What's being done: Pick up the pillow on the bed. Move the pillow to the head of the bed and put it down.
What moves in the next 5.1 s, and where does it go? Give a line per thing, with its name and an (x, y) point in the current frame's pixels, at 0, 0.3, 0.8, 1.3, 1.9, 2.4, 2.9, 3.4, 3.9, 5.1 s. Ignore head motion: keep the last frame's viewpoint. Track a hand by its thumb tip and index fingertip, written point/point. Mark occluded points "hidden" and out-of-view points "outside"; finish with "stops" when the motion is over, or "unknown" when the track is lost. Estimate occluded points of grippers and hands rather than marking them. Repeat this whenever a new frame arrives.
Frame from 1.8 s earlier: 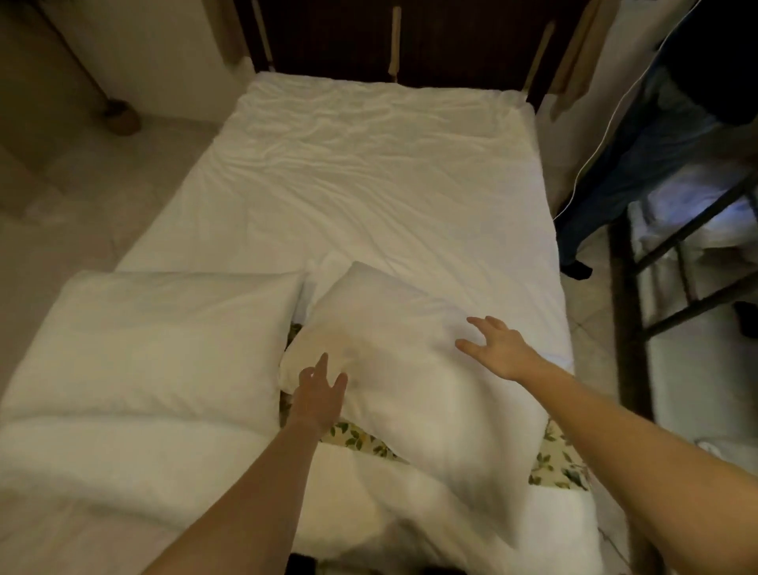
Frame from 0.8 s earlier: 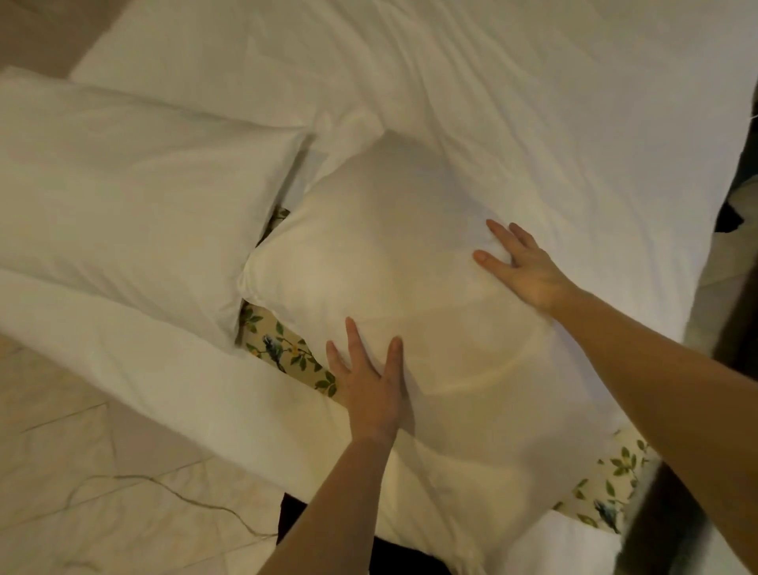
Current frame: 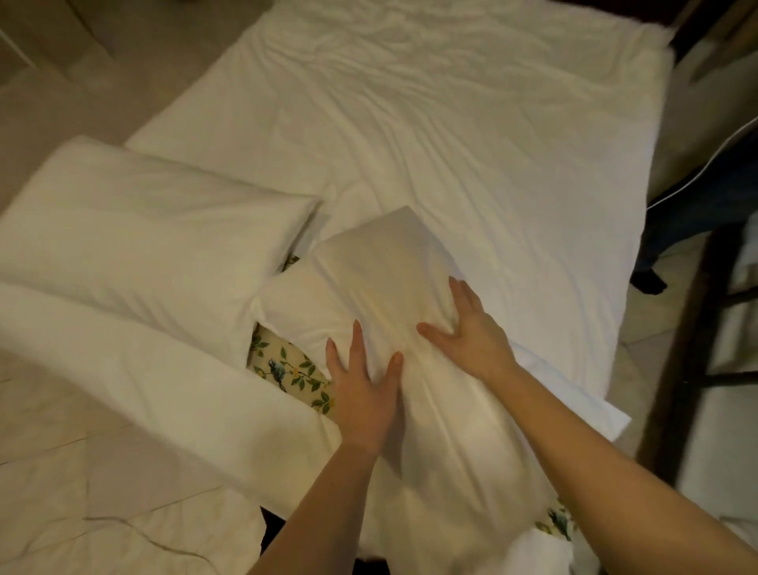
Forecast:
white pillow: (426, 389) (404, 405) (227, 443) outside outside outside outside outside outside outside
left hand: (401, 353)/(361, 322) (368, 365)/(324, 317) (155, 395)/(105, 326) outside outside outside outside outside outside outside
right hand: (417, 325)/(451, 279) (393, 333)/(425, 283) (215, 359)/(286, 286) outside outside outside outside outside outside outside

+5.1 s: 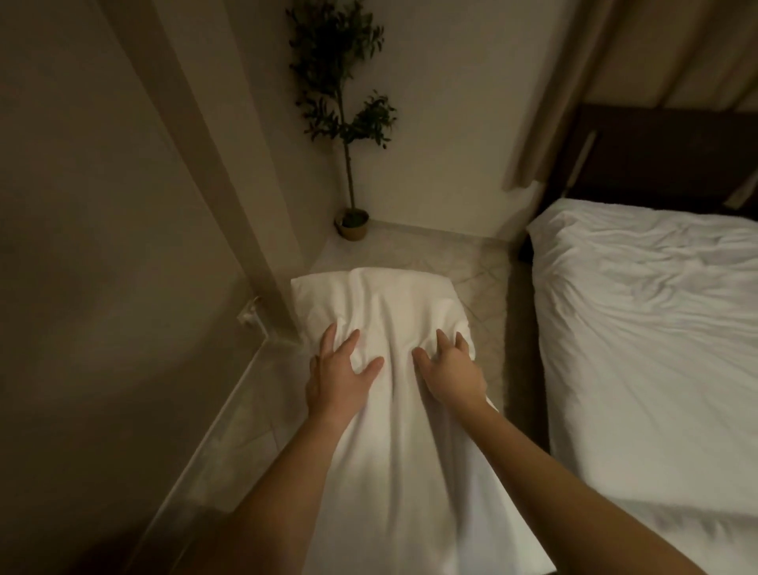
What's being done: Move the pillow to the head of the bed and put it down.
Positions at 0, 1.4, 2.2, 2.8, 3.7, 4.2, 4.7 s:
white pillow: (400, 413) (534, 194) (608, 173) (652, 162) (703, 150) (748, 188) outside
left hand: (382, 358)/(357, 331) (543, 159)/(539, 147) (631, 142)/(633, 134) (679, 138)/(686, 133) (734, 125)/(744, 121) outside outside
right hand: (417, 348)/(440, 330) (568, 168)/(590, 173) (653, 154)/(677, 163) (700, 149)/(715, 161) (757, 136)/outside outside outside

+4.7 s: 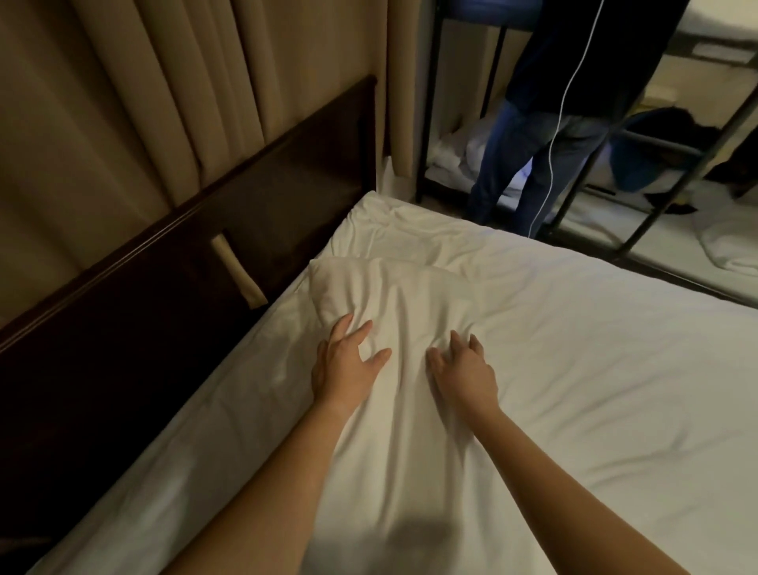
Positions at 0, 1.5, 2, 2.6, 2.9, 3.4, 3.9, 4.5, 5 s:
white pillow: (409, 403) (344, 281) (371, 271) (458, 267) (471, 254) (469, 234) (408, 223) (370, 221) (373, 237)
left hand: (389, 349)/(372, 320) (337, 228)/(340, 209) (365, 220)/(366, 202) (456, 226)/(444, 208) (471, 211)/(458, 193) (465, 192)/(456, 176) (406, 183)/(404, 170) (362, 187)/(364, 176) (356, 213)/(357, 205)
right hand: (434, 349)/(451, 335) (372, 243)/(402, 245) (405, 234)/(428, 234) (493, 232)/(508, 229) (508, 218)/(519, 215) (503, 203)/(518, 199) (438, 195)/(456, 197) (384, 201)/(407, 201) (387, 223)/(405, 224)

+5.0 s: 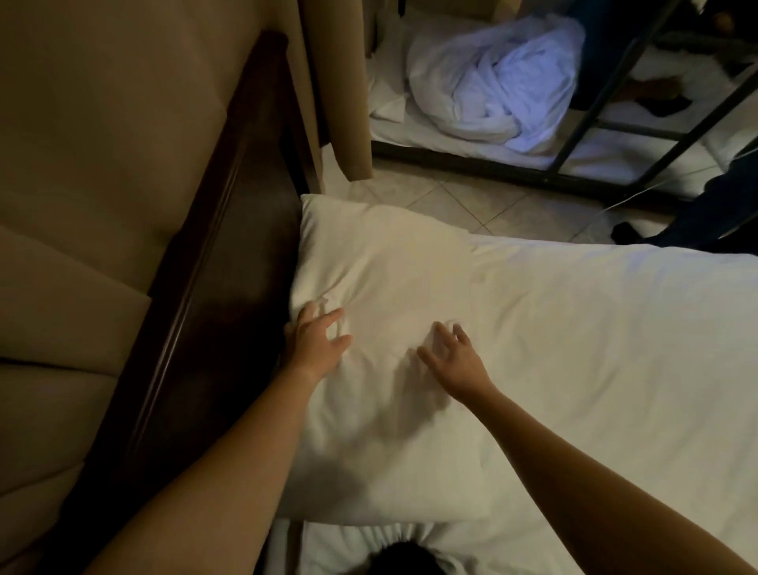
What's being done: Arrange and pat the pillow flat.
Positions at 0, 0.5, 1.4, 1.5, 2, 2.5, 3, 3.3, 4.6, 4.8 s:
left hand: (350, 336)/(342, 312) (357, 339)/(342, 309) (357, 400)/(349, 365) (355, 399)/(346, 365) (349, 399)/(334, 363) (342, 420)/(332, 384) (369, 407)/(355, 374) (446, 401)/(433, 363) (539, 550)/(503, 496) (492, 569)/(459, 513)
right hand: (417, 347)/(438, 322) (398, 330)/(417, 301) (395, 398)/(410, 363) (400, 400)/(414, 365) (415, 404)/(441, 368) (400, 427)/(417, 387) (430, 416)/(449, 374) (504, 424)/(522, 380) (609, 553)/(604, 465) (568, 572)/(569, 480)

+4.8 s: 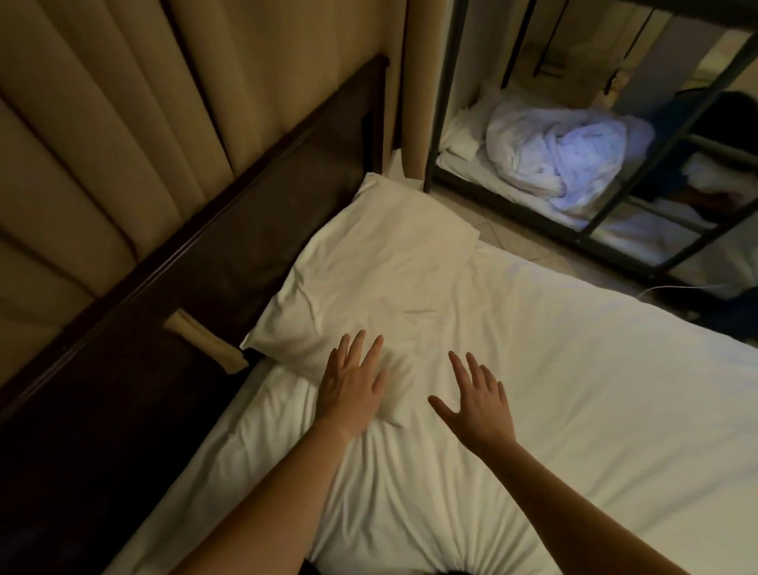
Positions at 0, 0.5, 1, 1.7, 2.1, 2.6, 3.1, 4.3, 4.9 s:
left hand: (383, 368)/(377, 335) (332, 356)/(338, 323) (376, 383)/(388, 348) (478, 531)/(480, 478) outside/(417, 537) outside outside outside unknown
right hand: (431, 396)/(456, 352) (377, 387)/(420, 353) (418, 433)/(473, 410) outside/(602, 570) outside outside outside unknown

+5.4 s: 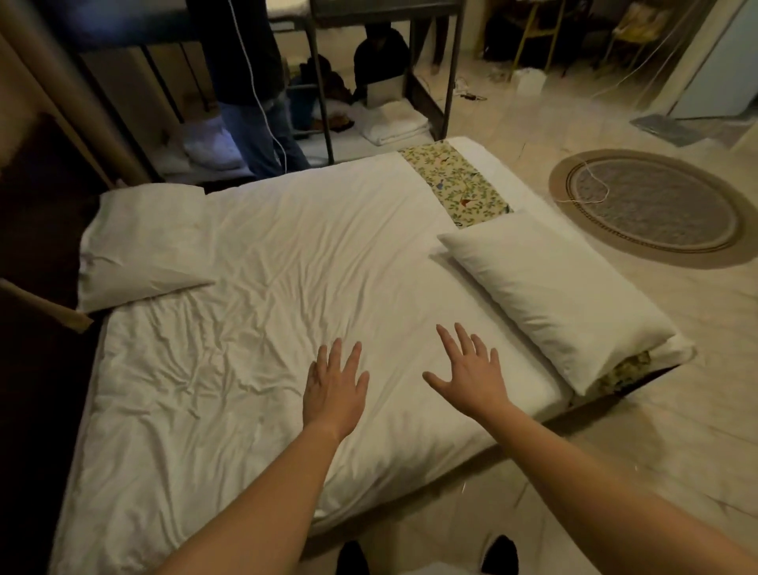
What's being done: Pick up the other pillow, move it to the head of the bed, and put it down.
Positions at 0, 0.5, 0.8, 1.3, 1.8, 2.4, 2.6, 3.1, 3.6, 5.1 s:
white pillow: (554, 294) (554, 294) (554, 294) (554, 294) (554, 294) (554, 294) (554, 294) (554, 294) (540, 285) (615, 268)
left hand: (364, 369)/(354, 340) (516, 346)/(498, 317) (554, 324)/(538, 298) (584, 270)/(571, 252) (591, 243)/(572, 230) (591, 250)/(568, 242) (573, 254)/(551, 247) (529, 262)/(507, 256) (522, 266)/(498, 261) (612, 240)/(581, 235)
right hand: (424, 370)/(443, 324) (562, 354)/(575, 312) (603, 335)/(616, 298) (626, 279)/(639, 249) (630, 253)/(630, 227) (625, 244)/(614, 225) (609, 243)/(600, 227) (571, 241)/(568, 231) (561, 241)/(561, 231) (637, 221)/(620, 200)

